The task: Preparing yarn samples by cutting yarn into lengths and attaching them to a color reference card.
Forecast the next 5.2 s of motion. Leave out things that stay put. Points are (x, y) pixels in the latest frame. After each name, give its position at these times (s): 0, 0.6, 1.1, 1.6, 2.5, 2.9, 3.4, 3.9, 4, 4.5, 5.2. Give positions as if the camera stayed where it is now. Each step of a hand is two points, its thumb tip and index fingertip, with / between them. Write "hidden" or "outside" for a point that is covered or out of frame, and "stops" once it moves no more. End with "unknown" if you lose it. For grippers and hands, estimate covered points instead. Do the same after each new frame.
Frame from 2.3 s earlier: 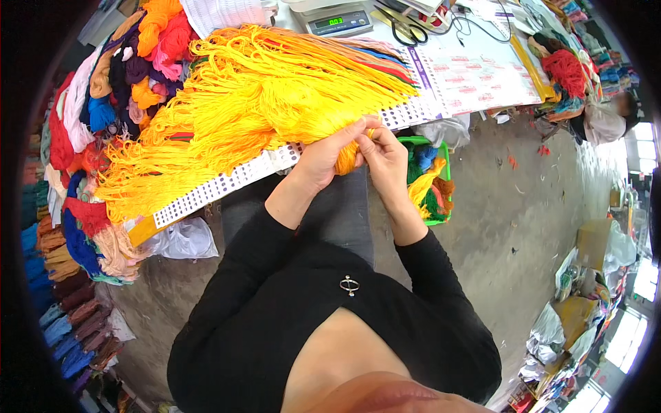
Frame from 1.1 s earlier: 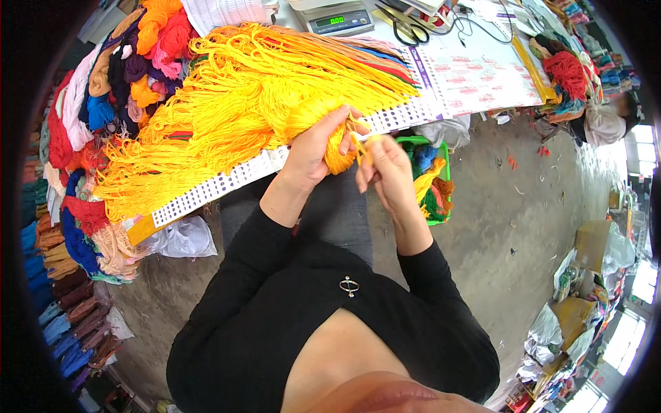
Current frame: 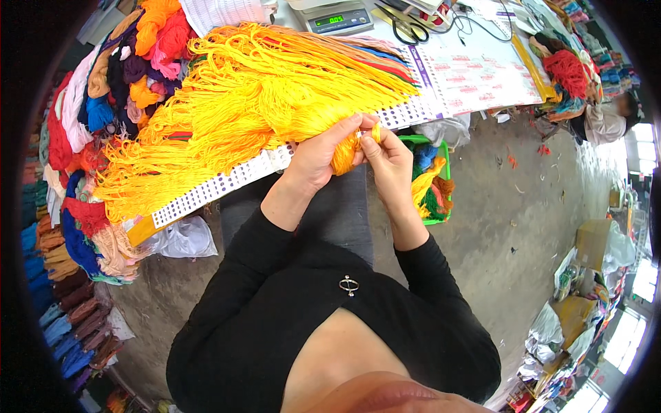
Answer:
large yellow yarn skein: (324, 126) (273, 115) (244, 66) (361, 94) (365, 83) (370, 81) (374, 89) (251, 56) (238, 64) (334, 101) (327, 100)
small bunch of yellow yarn strands: (376, 133) (479, 145) (512, 195) (417, 128) (422, 111) (410, 93) (413, 96) (384, 84) (377, 85) hidden hidden
left hand: (351, 117)/(369, 124) (229, 47)/(222, 61) (221, 17)/(245, 1) (420, 91)/(419, 101) (405, 90)/(404, 91) (404, 62)/(407, 65) (395, 73)/(395, 75) (227, 3)/(233, 4) (200, 6)/(218, 2) (372, 93)/(388, 98) (363, 85)/(377, 91)
right hand: (370, 136)/(362, 138) (531, 161)/(523, 148) (552, 161)/(551, 158) (421, 100)/(420, 102) (419, 102)/(421, 100) (418, 103)/(421, 101) (414, 106)/(418, 98) (414, 108)/(417, 100) (414, 108)/(417, 100) (379, 109)/(375, 110) (409, 123)/(398, 132)

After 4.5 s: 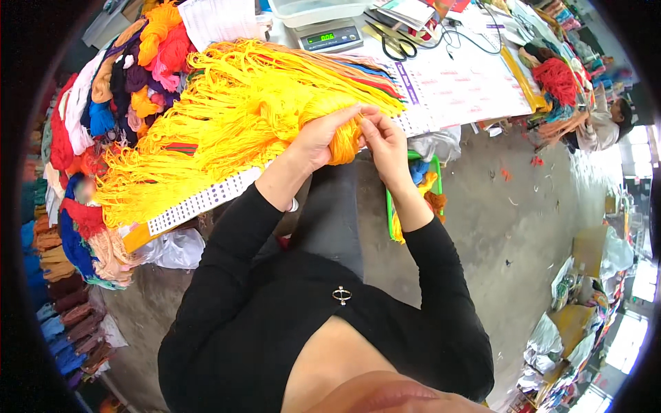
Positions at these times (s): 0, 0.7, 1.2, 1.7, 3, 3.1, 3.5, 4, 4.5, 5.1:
large yellow yarn skein: (320, 116) (312, 114) (314, 114) (312, 114) (320, 121) (319, 119) (291, 121) (215, 95) (356, 109) (358, 101)
small bunch of yellow yarn strands: hidden (363, 152) (365, 153) (358, 158) (381, 130) (383, 130) (459, 135) (492, 204) (418, 152) (406, 146)
left hand: (356, 107)/(372, 112) (346, 100)/(360, 105) (347, 103)/(360, 110) (345, 103)/(363, 109) (353, 113)/(372, 121) (350, 109)/(370, 116) (265, 60)/(264, 74) (162, 40)/(180, 24) (409, 106)/(409, 115) (411, 116)/(412, 116)
right hand: (364, 123)/(360, 124) (391, 135)/(381, 145) (392, 137)/(381, 147) (369, 148)/(357, 154) (371, 133)/(365, 130) (377, 131)/(370, 132) (495, 147)/(485, 139) (565, 194)/(562, 190) (416, 116)/(415, 117) (413, 114)/(412, 114)

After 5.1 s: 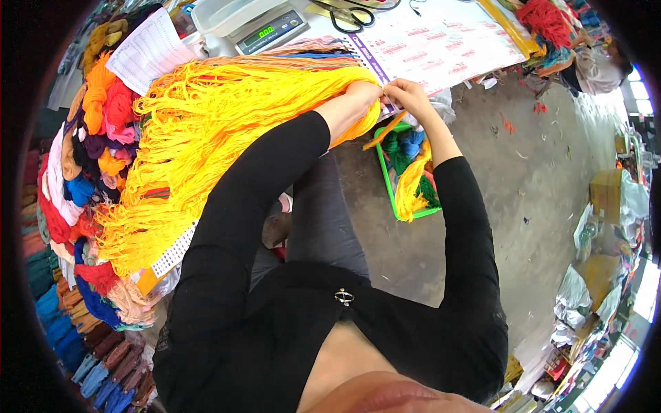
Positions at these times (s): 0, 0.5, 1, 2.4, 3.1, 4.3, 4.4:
large yellow yarn skein: (320, 91) (318, 90) (326, 94) (62, 277) (276, 246) (280, 208) (283, 211)
small bunch of yellow yarn strands: (386, 128) (401, 124) (390, 111) hidden hidden hidden hidden
left hand: (385, 93)/(387, 93) (364, 89)/(363, 87) (388, 98)/(390, 101) unknown
right hand: (386, 90)/(386, 90) (386, 93)/(389, 90) (392, 90)/(391, 85) (225, 142)/(206, 121) (236, 373)/(227, 363) (284, 222)/(262, 221) (282, 221)/(260, 221)

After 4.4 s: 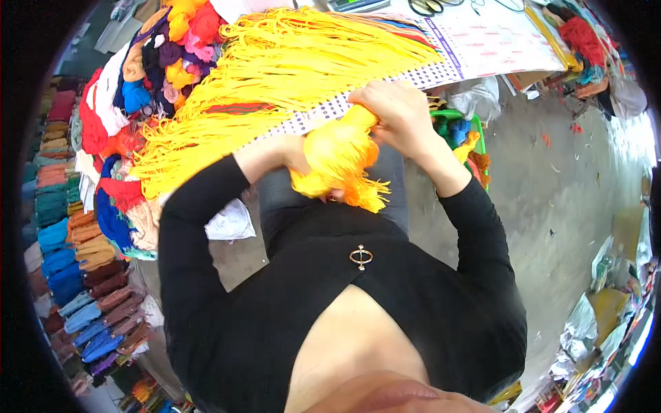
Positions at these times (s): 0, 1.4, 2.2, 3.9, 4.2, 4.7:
large yellow yarn skein: (341, 153) (445, 171) (446, 156) stops
red yarn skein: (123, 193) (123, 193) (123, 193) (119, 187) (117, 201) (86, 255)
left hand: (342, 187)/(367, 177) (448, 177)/(460, 150) (357, 167)/(362, 158) (119, 174)/(116, 179) (92, 204)/(94, 200) (53, 245)/(56, 223)
right hand: (374, 112)/(360, 99) (449, 187)/(462, 149) (474, 138)/(483, 130) (296, 120)/(296, 118) (292, 121)/(291, 121) (234, 146)/(233, 145)

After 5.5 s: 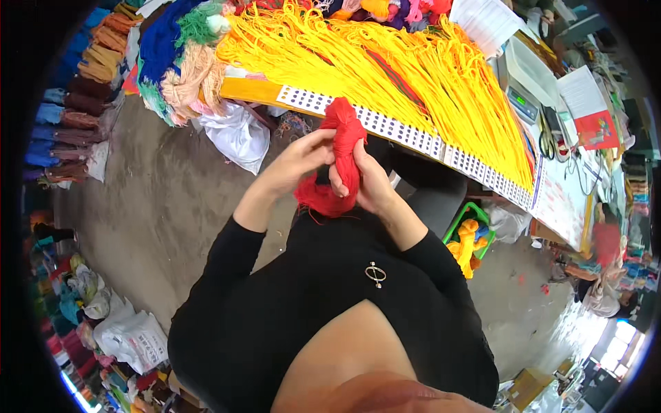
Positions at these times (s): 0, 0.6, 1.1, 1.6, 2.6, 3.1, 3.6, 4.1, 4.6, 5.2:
red yarn skein: (343, 155) (440, 116) (425, 137) (398, 119) (243, 60) (255, 54) (262, 99) (429, 46) (416, 94) (424, 78)
left hand: (327, 150)/(339, 138) (345, 149)/(353, 123) (328, 150)/(339, 135) (283, 126)/(294, 126) (234, 70)/(236, 69) (246, 74)/(246, 74) (214, 74)/(215, 72) (458, 37)/(451, 48) (484, 148)/(493, 146) (468, 63)/(466, 59)
right hand: (362, 141)/(329, 159) (368, 149)/(374, 132) (346, 155)/(351, 146) (349, 156)/(335, 138) (433, 34)/(438, 33) (410, 38)/(412, 37) (477, 59)/(483, 61) (525, 147)/(533, 139) (515, 161)/(522, 152) (518, 116)/(522, 112)

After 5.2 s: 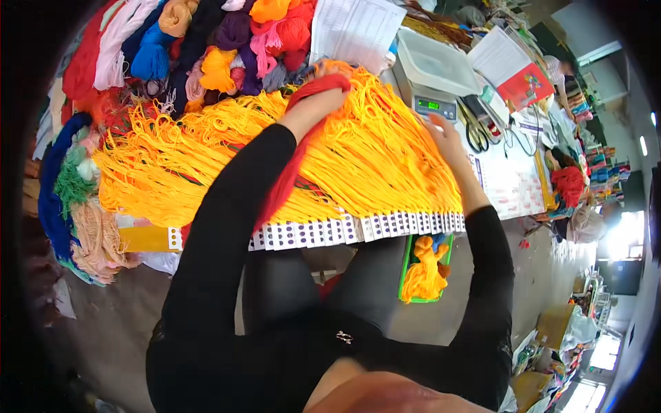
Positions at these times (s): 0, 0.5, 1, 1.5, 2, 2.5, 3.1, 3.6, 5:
red yarn skein: (294, 155) (291, 167) (290, 156) (291, 143) (290, 146) (294, 144) (292, 148) (295, 145) (104, 353)
printed white paper sheet: (354, 33) (346, 24) (356, 22) (364, 32) (359, 62) (359, 25) (352, 10) (353, 15) (306, 66)
left hand: (348, 87)/(344, 83) (339, 97)/(336, 89) (318, 73)/(312, 62) (307, 60)/(316, 58) (308, 69)/(312, 62) (321, 66)/(312, 44) (321, 70)/(313, 49) (320, 68)/(313, 51) unknown
right hand: (429, 125)/(433, 115) (367, 60)/(374, 62) (385, 53)/(385, 56) (389, 56)/(389, 58) (385, 54)/(394, 44) (389, 26)/(395, 26) (329, 34)/(315, 16) (357, 33)/(346, 11) (256, 205)/(243, 189)

